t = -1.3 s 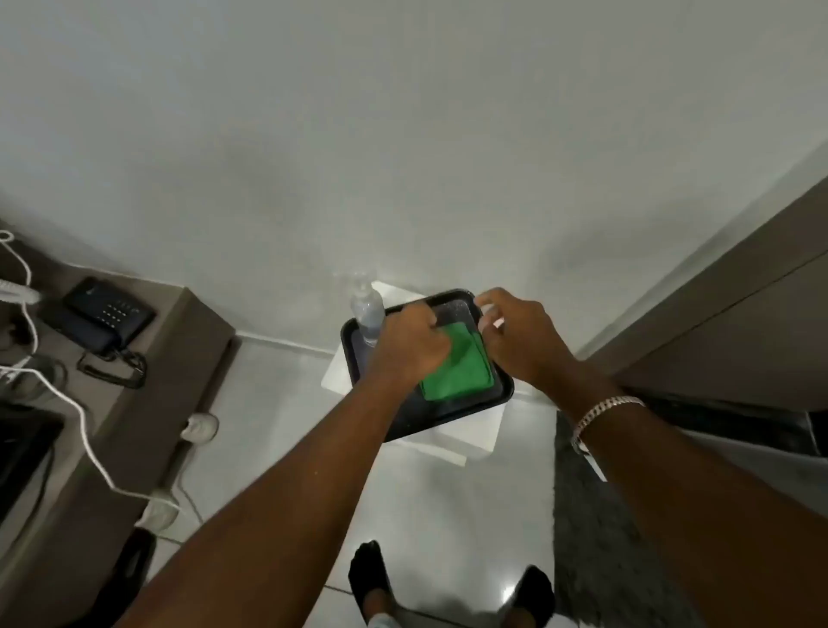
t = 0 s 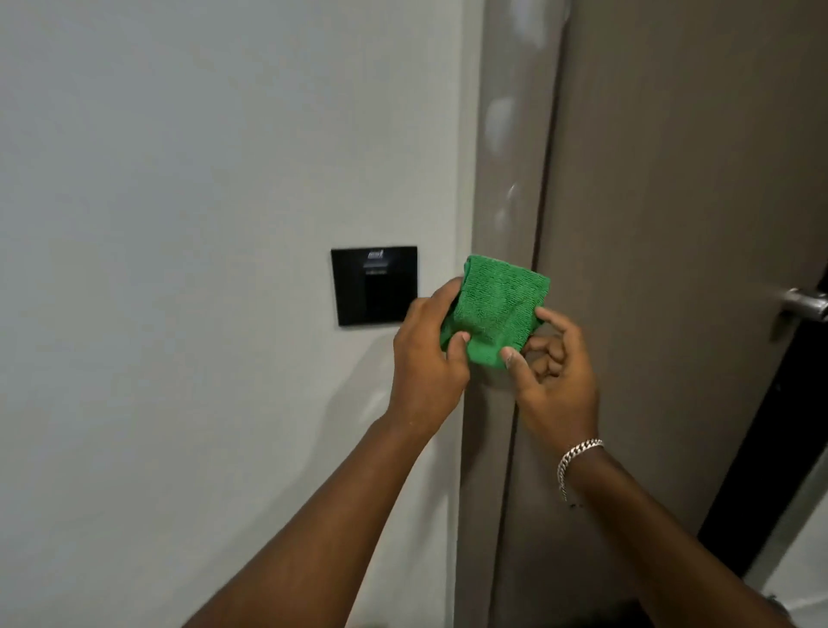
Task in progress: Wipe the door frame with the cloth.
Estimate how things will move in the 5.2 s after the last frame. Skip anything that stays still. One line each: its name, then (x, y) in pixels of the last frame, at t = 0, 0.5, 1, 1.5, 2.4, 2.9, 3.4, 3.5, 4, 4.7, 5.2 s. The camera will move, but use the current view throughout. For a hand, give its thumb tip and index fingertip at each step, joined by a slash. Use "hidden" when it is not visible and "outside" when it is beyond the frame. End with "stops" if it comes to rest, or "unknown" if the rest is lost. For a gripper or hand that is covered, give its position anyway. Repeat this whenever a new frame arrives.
green cloth: (497, 309) (515, 198) (499, 237) (502, 219) (519, 71) (526, 75) (507, 146) (501, 163) outside outside (509, 45)
left hand: (460, 331)/(459, 273) (488, 226)/(483, 190) (390, 116)/(374, 32) (392, 111)/(366, 18) (397, 112)/(366, 17) (396, 113)/(363, 20) stops
right hand: (511, 344)/(540, 303) (513, 221)/(526, 180) (455, 248)/(508, 192) (461, 228)/(510, 172) (473, 77)/(522, 14) (482, 80)/(527, 5) (454, 186)/(474, 99) (456, 200)/(465, 122) outside outside (454, 78)/outside

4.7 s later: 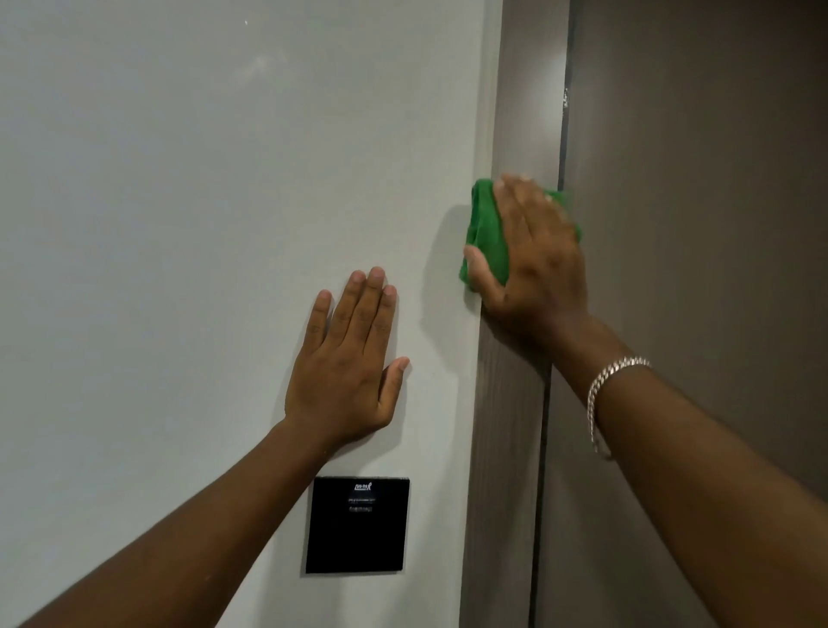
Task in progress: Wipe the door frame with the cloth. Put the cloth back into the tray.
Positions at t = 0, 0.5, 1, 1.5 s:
green cloth: (515, 236) (505, 318) (504, 476) outside
left hand: (399, 358)/(382, 287) (397, 357)/(379, 287) (468, 467)/(464, 427) outside
right hand: (474, 245)/(511, 182) (455, 338)/(507, 282) (450, 538)/(481, 443) outside

